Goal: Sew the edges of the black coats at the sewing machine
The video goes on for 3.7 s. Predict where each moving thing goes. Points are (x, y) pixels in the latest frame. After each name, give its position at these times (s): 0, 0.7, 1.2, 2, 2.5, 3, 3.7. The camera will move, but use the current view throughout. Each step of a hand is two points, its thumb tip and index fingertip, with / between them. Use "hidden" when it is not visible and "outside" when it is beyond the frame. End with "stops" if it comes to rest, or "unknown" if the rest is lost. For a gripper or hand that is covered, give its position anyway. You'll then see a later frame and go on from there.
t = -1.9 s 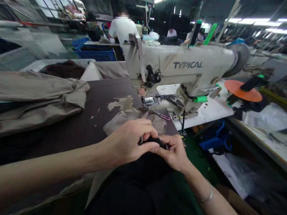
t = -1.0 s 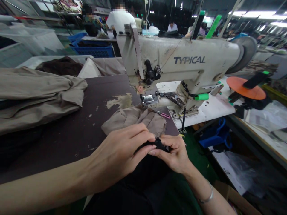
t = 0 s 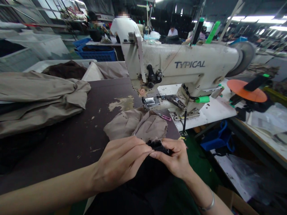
black coat with beige lining: (141, 176) (138, 175) (137, 172) (138, 172) (137, 173) (119, 174) (94, 144)
left hand: (144, 150)/(151, 152) (149, 147)/(147, 144) (151, 147)/(151, 147) (153, 140)/(153, 140) (153, 143)/(153, 144) (121, 133)/(119, 143) (125, 113)/(125, 111)
right hand: (149, 157)/(152, 155) (152, 158)/(159, 160) (152, 158)/(162, 160) (156, 146)/(157, 150) (156, 151)/(162, 150) (133, 130)/(134, 133) (143, 118)/(143, 119)

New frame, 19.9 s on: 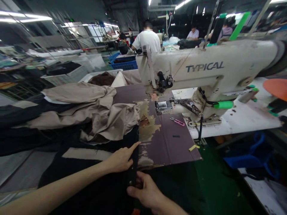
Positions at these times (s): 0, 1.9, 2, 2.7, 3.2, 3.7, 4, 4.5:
black coat with beige lining: (85, 149) outside stops
black coat with beige lining: hidden hidden (121, 199) (108, 196) (112, 185) (112, 179) (114, 180) (116, 183)
left hand: (133, 158)/(139, 141) outside/(89, 201) outside (106, 176)/(107, 169) (122, 135)/(130, 124) (97, 120)/(103, 119) (70, 136)/(74, 134) (61, 170)/(67, 167)

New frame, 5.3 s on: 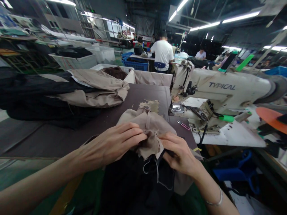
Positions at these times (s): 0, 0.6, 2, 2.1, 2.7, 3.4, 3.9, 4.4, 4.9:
black coat with beige lining: (141, 164) (142, 162) (157, 157) (157, 155) (162, 156) (157, 162) (152, 161) (150, 162) (150, 169)
left hand: (134, 143)/(147, 140) (132, 146)/(146, 135) (158, 136)/(155, 129) (161, 136)/(156, 127) (170, 136)/(169, 126) (167, 141)/(164, 138) (159, 145)/(156, 141) unknown
right hand: (164, 151)/(151, 146) (162, 145)/(156, 141) (169, 149)/(184, 149) (169, 151)/(184, 148) (174, 140)/(176, 129) (174, 147)/(170, 129) (171, 129)/(174, 134) (164, 131)/(166, 136) (170, 136)/(169, 138)

